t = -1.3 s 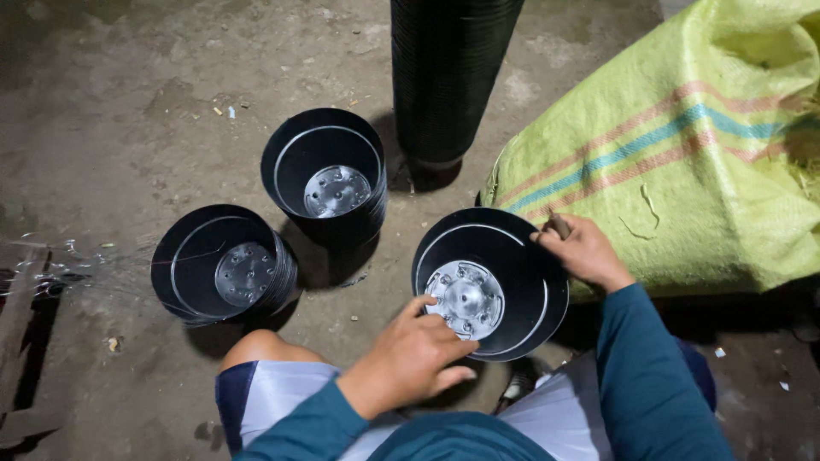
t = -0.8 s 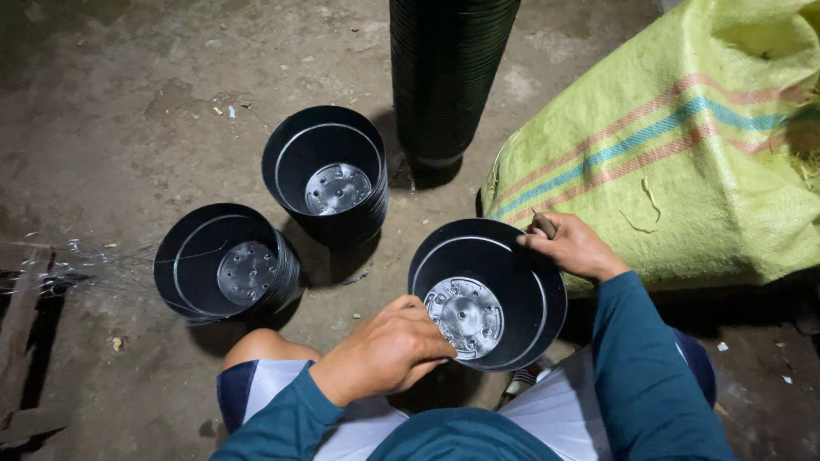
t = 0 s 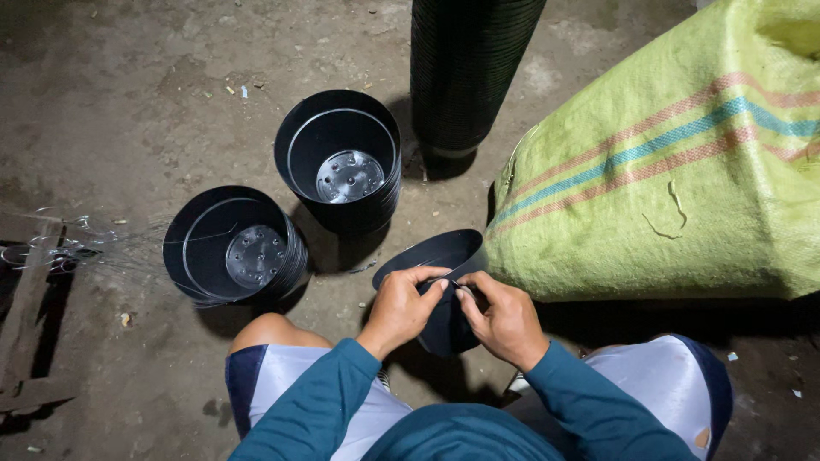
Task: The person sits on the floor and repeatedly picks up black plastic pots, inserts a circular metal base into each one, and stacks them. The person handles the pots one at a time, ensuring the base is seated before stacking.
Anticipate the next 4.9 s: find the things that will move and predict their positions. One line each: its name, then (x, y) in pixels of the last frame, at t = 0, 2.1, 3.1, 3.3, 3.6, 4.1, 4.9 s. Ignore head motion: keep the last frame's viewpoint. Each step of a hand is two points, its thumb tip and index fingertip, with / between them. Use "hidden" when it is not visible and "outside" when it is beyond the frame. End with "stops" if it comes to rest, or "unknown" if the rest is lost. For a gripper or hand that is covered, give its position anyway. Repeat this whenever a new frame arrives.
black plastic pot: (436, 284) (344, 155) stops
black plastic pot: hidden hidden (322, 111) (429, 167) (473, 290) (459, 277) (437, 265)
small metal hand tool: (461, 288) (559, 262) (536, 256) (558, 238) (516, 267) (491, 274) (482, 287)
left hand: (444, 283)/(446, 273) outside (384, 147)/(383, 134) (434, 179)/(431, 164) (481, 259)/(479, 246) (476, 271)/(476, 260) (473, 293)/(475, 281)
right hand: (459, 294)/(462, 283) (550, 266)/(550, 263) (529, 261)/(530, 246) (548, 244)/(549, 229) (513, 268)/(516, 254) (491, 281)/(496, 270) (473, 292)/(488, 287)

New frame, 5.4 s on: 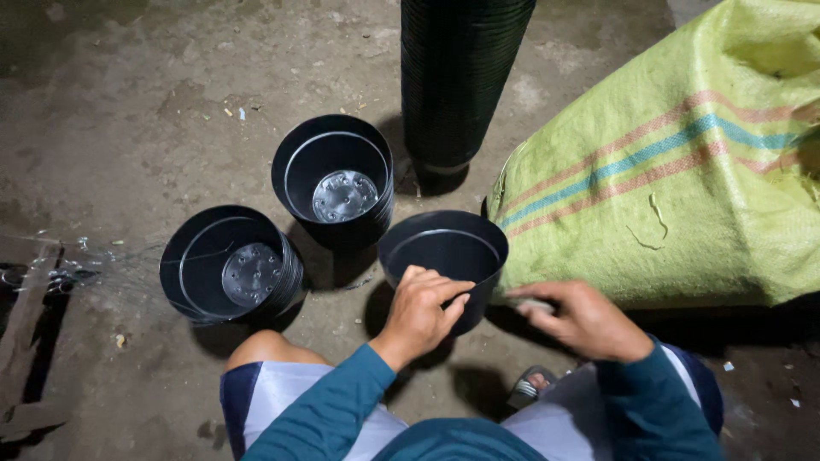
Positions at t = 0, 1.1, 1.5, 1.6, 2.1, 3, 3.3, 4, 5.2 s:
black plastic pot: (443, 266) (486, 277) (472, 287) (471, 283) (437, 292) (411, 282) (414, 290) (452, 288) (423, 306)
small metal hand tool: (530, 305) (568, 236) (549, 236) (550, 236) (475, 296) (462, 307) (462, 307) (531, 265) (460, 309)
left hand: (469, 301)/(472, 289) (443, 356)/(457, 342) (459, 366)/(470, 354) (460, 355)/(466, 343) (444, 296)/(445, 289) (445, 310)/(446, 303) (447, 311)/(447, 301) (497, 353)/(498, 338) (430, 300)/(430, 295)
right hand: (525, 303)/(519, 292) (545, 242)/(556, 254) (535, 236)/(536, 253) (536, 233)/(537, 247) (473, 298)/(473, 286) (456, 314)/(466, 305) (453, 312)/(461, 301) (513, 275)/(524, 278) (453, 309)/(455, 297)

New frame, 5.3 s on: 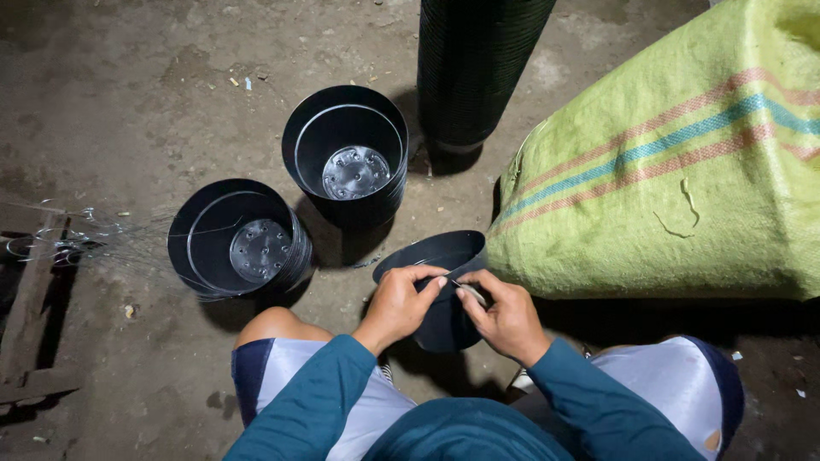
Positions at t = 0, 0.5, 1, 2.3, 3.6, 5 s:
black plastic pot: (436, 286) (431, 291) (418, 280) (354, 149) stops
black plastic pot: hidden hidden hidden hidden (435, 156) (436, 261)
small metal hand tool: (470, 292) (465, 293) (465, 292) (582, 260) (569, 256) (483, 283)
left hand: (442, 282)/(442, 276) (443, 285)/(445, 276) (451, 299)/(453, 285) outside (453, 184)/(451, 177) (473, 292)/(473, 275)
right hand: (461, 293)/(465, 280) (459, 295)/(461, 283) (457, 298)/(467, 290) (572, 260)/(568, 258) (552, 252)/(554, 239) (476, 286)/(486, 279)

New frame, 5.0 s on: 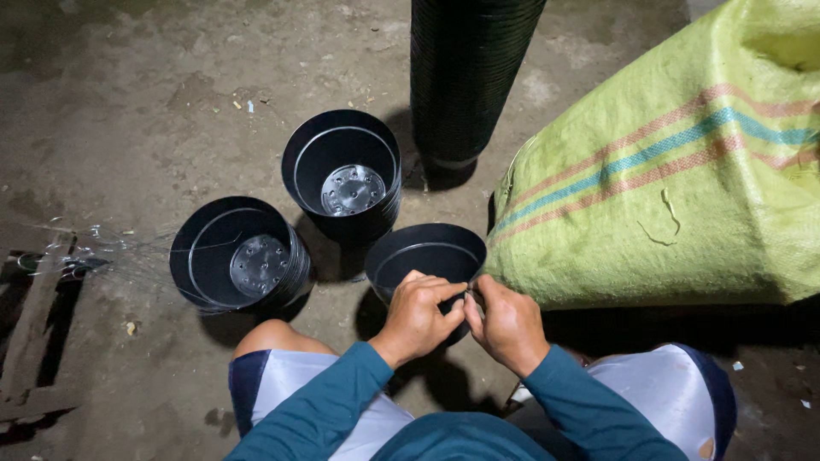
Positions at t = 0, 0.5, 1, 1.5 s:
black plastic pot: (425, 273) (426, 254) (463, 258) (476, 261)
small metal hand tool: (471, 293) (532, 298) (551, 253) (571, 227)
left hand: (461, 302)/(462, 286) (448, 292)/(452, 278) (484, 335)/(492, 317) (447, 330)/(454, 321)
right hand: (465, 297)/(474, 289) (522, 293)/(517, 288) (531, 267)/(536, 260) (551, 231)/(556, 238)

